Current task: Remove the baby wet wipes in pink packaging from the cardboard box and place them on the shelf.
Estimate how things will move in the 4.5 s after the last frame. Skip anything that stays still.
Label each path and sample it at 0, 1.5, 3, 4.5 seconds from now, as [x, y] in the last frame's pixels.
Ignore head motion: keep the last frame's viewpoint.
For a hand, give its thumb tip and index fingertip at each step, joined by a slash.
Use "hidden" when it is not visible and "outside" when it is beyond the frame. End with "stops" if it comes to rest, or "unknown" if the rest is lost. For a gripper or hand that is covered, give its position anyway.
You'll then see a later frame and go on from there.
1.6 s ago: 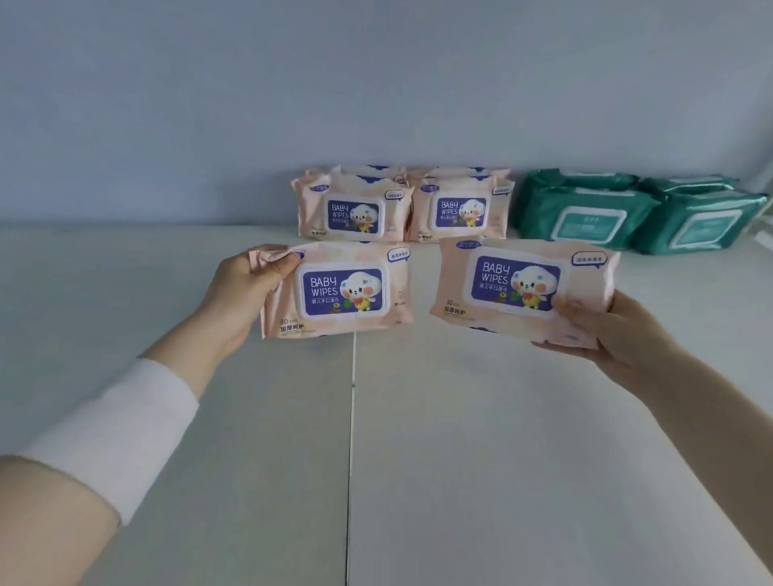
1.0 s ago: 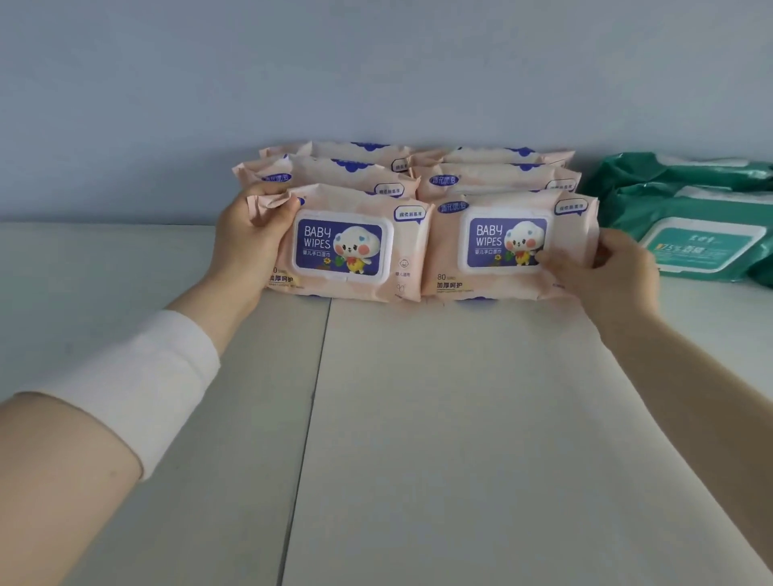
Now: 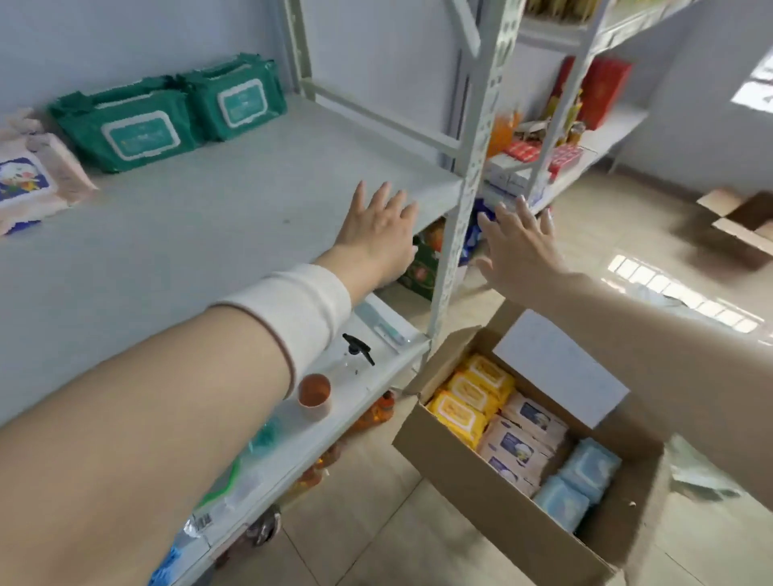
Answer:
pink baby wipes pack: [534, 419] [535, 426] [444, 262] outside
pink baby wipes pack: [505, 472] [473, 497] [536, 388] [10, 193]
left hand: [410, 236]/[412, 192] [522, 432]/[525, 408] [401, 289]/[370, 268] outside
right hand: [473, 255]/[481, 206] [509, 488]/[517, 479] [573, 397]/[547, 378] [66, 197]/[89, 172]

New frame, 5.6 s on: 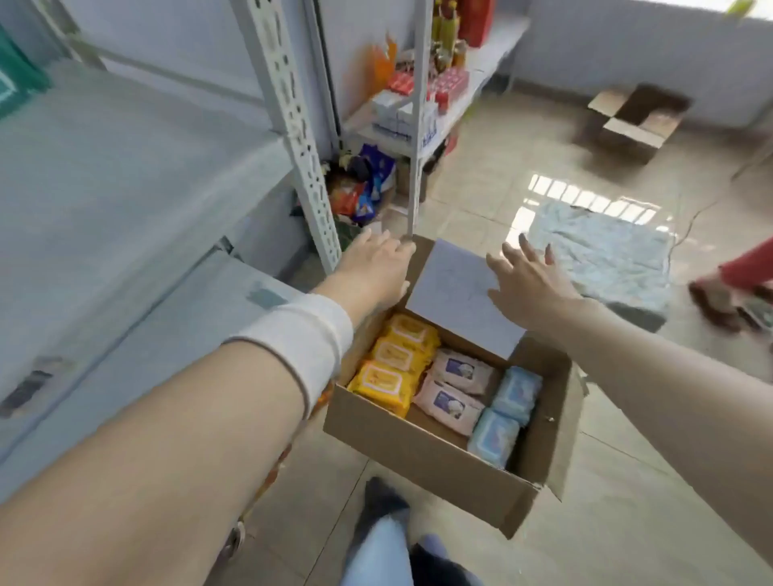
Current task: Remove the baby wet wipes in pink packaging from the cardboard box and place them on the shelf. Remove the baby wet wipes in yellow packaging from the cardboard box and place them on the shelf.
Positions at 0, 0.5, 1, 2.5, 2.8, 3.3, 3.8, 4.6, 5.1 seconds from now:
pink baby wipes pack: [461, 371] [461, 371] [460, 376] outside outside outside outside hidden hidden
pink baby wipes pack: [449, 405] [449, 405] [444, 408] [258, 367] outside outside outside outside outside
left hand: [410, 276]/[411, 234] [458, 376]/[454, 355] [450, 377]/[448, 357] outside outside outside outside [229, 241]/[234, 206] [397, 343]/[393, 323]
right hand: [486, 285]/[489, 249] [488, 418]/[500, 395] [459, 413]/[470, 401] [305, 358]/[274, 345] outside outside outside [323, 240]/[313, 182] [456, 384]/[473, 356]

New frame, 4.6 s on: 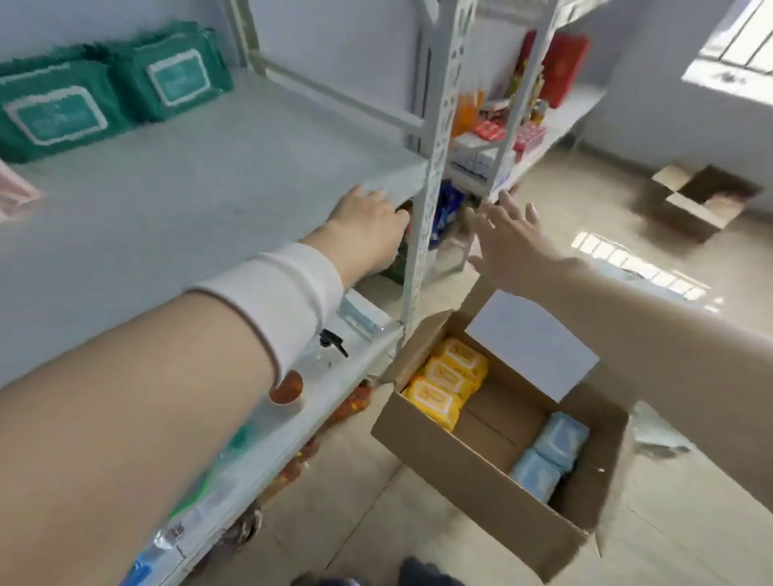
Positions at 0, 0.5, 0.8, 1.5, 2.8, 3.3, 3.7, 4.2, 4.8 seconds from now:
yellow baby wipes pack: [444, 376] [444, 376] [444, 376] [453, 384] hidden outside outside outside outside
yellow baby wipes pack: [431, 401] [431, 401] [431, 401] [449, 413] outside outside outside outside outside
left hand: [396, 237]/[400, 209] [472, 362]/[467, 343] [454, 373]/[445, 352] [442, 385]/[444, 368] unknown
right hand: [468, 251]/[467, 202] [526, 412]/[542, 389] [457, 415]/[473, 420] [453, 407]/[460, 419] [51, 567]/[43, 502] outside outside outside outside

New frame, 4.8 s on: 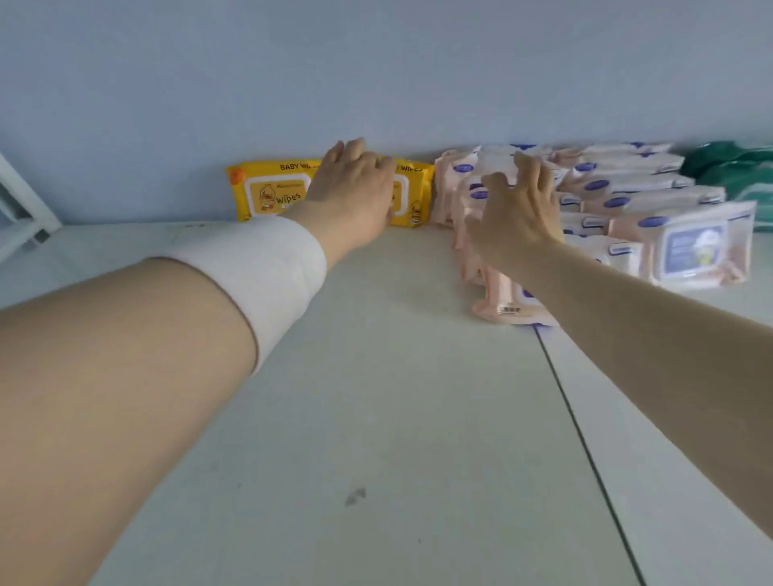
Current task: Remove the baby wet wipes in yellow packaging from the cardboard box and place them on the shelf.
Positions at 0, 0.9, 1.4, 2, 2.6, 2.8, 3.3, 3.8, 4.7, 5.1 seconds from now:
left hand: [385, 200]/[379, 160] outside outside outside outside outside outside outside outside outside
right hand: [479, 203]/[491, 164] outside outside outside outside outside outside outside outside outside

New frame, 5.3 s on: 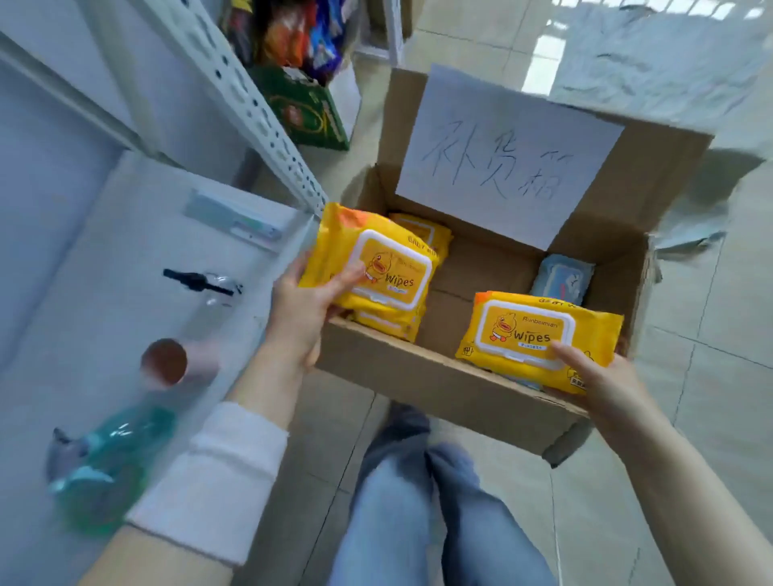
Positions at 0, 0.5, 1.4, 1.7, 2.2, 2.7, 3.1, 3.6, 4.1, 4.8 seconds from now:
yellow baby wipes pack: [377, 266] hidden hidden hidden outside hidden hidden hidden hidden hidden
yellow baby wipes pack: [535, 337] outside hidden hidden outside hidden hidden hidden hidden hidden
right hand: [547, 335]/[552, 337] outside unknown

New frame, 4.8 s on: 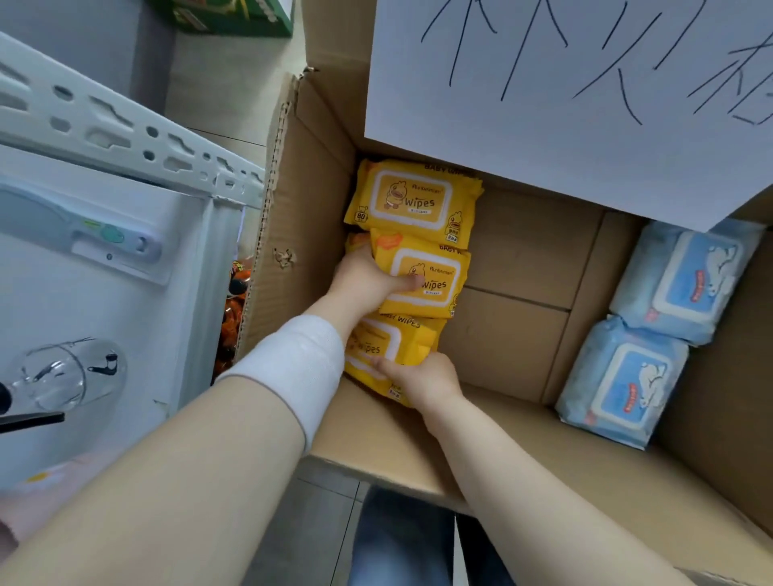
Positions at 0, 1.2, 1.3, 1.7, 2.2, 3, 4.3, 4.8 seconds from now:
yellow baby wipes pack: [414, 201] [414, 201] [414, 201] [414, 201] [414, 201] [414, 201] [417, 205] [428, 214]

